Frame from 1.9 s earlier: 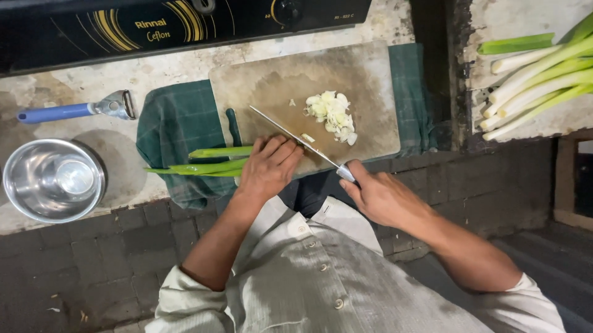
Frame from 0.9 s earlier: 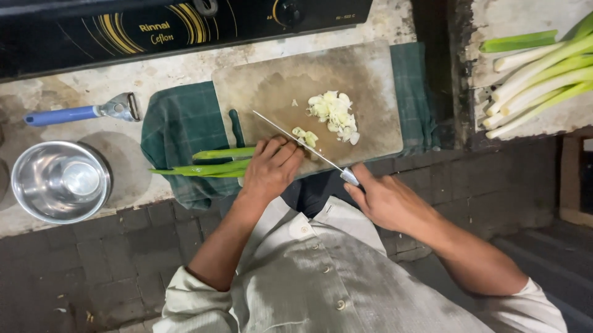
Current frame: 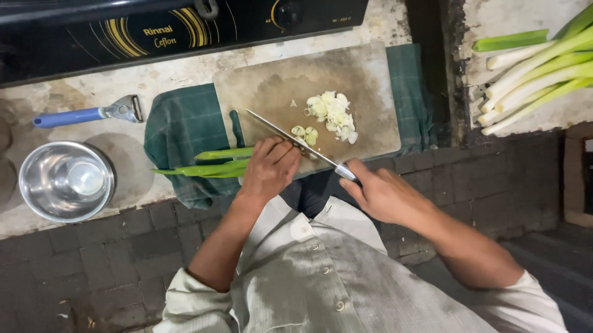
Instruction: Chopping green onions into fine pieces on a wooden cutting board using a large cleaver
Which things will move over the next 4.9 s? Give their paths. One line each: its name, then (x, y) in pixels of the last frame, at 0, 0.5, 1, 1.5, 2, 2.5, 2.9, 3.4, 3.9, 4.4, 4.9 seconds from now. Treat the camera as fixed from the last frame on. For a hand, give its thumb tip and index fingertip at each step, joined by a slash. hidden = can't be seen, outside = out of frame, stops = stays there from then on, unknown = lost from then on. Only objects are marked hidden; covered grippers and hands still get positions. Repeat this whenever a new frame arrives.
large steel cleaver with black handle: (304, 146) (276, 130) (300, 141) (287, 130) (293, 133) (296, 137) (273, 120) (313, 148) (265, 115) (311, 151) (267, 117)
right hand: (345, 184)/(352, 181) (313, 163)/(325, 162) (342, 176)/(349, 175) (322, 163)/(330, 160) (333, 169)/(344, 169) (333, 171)/(342, 169) (314, 149)/(321, 150) (354, 188)/(362, 187) (303, 151)/(314, 150) (352, 192)/(361, 194) (306, 154)/(313, 148)

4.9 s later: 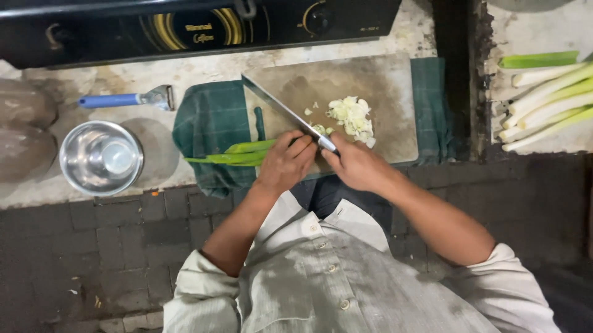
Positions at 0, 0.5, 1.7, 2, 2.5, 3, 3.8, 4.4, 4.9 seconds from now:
large steel cleaver with black handle: (292, 115) (331, 148) (327, 152) (304, 134) (318, 141) (315, 143) (322, 139) (328, 138) (309, 129)
small bunch of green onion stalks: (251, 154) (253, 154) (254, 152) (257, 156) (268, 150) (259, 159) (253, 153) (258, 151) (257, 148)
left hand: (314, 147)/(315, 145) (312, 148)/(313, 147) (314, 148)/(311, 149) (321, 157)/(317, 156) (313, 154)/(315, 151) (318, 164)/(318, 159) (312, 153)/(307, 152) (311, 156)/(314, 152) (308, 154)/(313, 149)
right hand: (325, 153)/(332, 148) (370, 185)/(375, 185) (363, 193)/(372, 195) (343, 177)/(349, 181) (355, 179)/(357, 170) (351, 182)/(355, 172) (362, 173)/(367, 175) (369, 168)/(378, 174) (339, 166)/(348, 157)

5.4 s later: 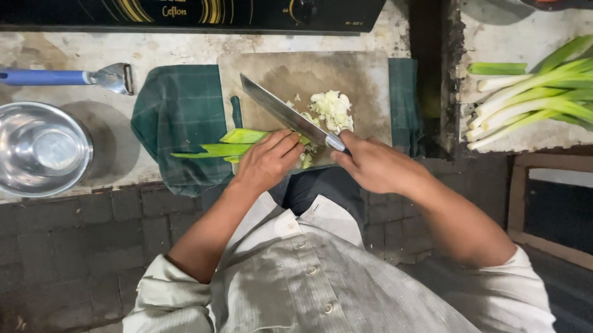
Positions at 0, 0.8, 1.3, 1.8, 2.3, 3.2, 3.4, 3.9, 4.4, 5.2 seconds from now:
large steel cleaver with black handle: (296, 119) (278, 113) (305, 131) (277, 106) (307, 129) (301, 122) (307, 129) (280, 109) (308, 129) (299, 117)
right hand: (336, 156)/(342, 152) (310, 150)/(318, 141) (342, 169)/(349, 162) (311, 144)/(318, 138) (347, 168)/(354, 167) (342, 157)/(344, 155) (344, 168)/(348, 165) (311, 151)/(318, 142) (347, 165)/(352, 162) (335, 154)/(342, 153)

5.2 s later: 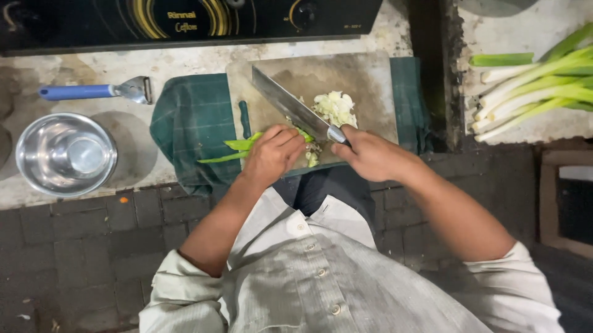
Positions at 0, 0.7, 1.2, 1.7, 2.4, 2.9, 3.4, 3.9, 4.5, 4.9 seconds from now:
large steel cleaver with black handle: (300, 113) (309, 121) (306, 126) (294, 114) (284, 113) (300, 123) (282, 115) (297, 125) (280, 114) (298, 126)
small bunch of green onion stalks: (249, 147) (249, 141) (245, 136) (246, 143) (246, 142) (246, 145) (246, 147) (248, 151) stops
right hand: (336, 146)/(344, 146) (347, 154)/(352, 157) (334, 160)/(342, 156) (331, 146)/(338, 147) (314, 148)/(322, 143) (336, 159)/(343, 160) (314, 152)/(321, 145) (331, 157)/(340, 157) (316, 143)/(322, 142) (337, 158)/(343, 154)

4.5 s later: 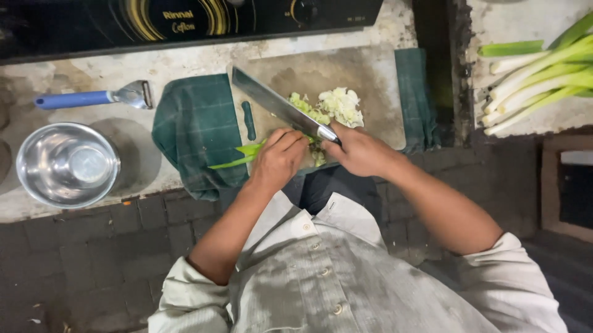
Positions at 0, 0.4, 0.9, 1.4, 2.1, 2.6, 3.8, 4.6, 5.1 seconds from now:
large steel cleaver with black handle: (287, 112) (306, 124) (288, 110) (309, 126) (294, 119) (298, 125) (325, 96) (349, 105) (350, 132)
small bunch of green onion stalks: (255, 152) (257, 151) (257, 151) (256, 154) (257, 156) (255, 157) (272, 151) stops
left hand: (305, 142)/(308, 142) (308, 143)/(308, 140) (310, 147)/(310, 146) (306, 145)/(309, 145) (305, 148)/(308, 149) (306, 145)/(306, 145) (306, 178)/(305, 177) (362, 150)/(362, 139) (373, 160)/(378, 117)
right hand: (325, 142)/(331, 139) (348, 157)/(352, 152) (325, 144)/(333, 141) (347, 162)/(353, 162) (332, 153)/(337, 148) (331, 161)/(338, 157) (359, 139)/(363, 135) (382, 155)/(384, 137) (385, 175)/(383, 157)

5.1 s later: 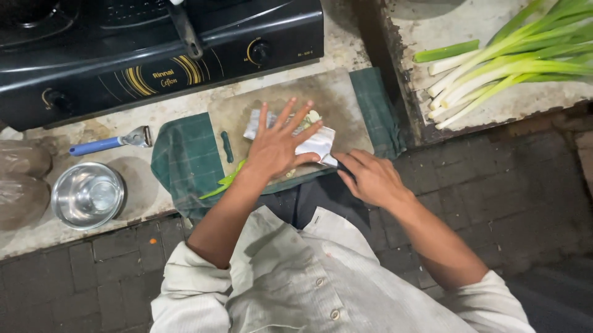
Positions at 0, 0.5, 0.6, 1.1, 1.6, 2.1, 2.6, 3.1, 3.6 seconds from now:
large steel cleaver with black handle: (300, 139) (372, 133) (358, 130) (362, 119) (355, 121) (351, 117) (351, 107) (345, 104) (334, 110)
small bunch of green onion stalks: (236, 173) (236, 173) (236, 173) (260, 154) (242, 160) (189, 167) stops
left hand: (322, 160)/(323, 123) (287, 111)/(282, 107) (289, 120)/(281, 116) (289, 159)/(267, 125) (252, 162)/(251, 149) (261, 174)/(261, 151) (303, 262)/(323, 241) (295, 275)/(315, 251) (304, 297)/(321, 270)
right hand: (339, 173)/(335, 157) (408, 179)/(406, 161) (391, 173)/(393, 156) (384, 162)/(380, 160) (383, 157)/(381, 154) (379, 153)/(374, 153) (373, 145)/(378, 137) (368, 149)/(377, 131) (370, 183)/(365, 162)

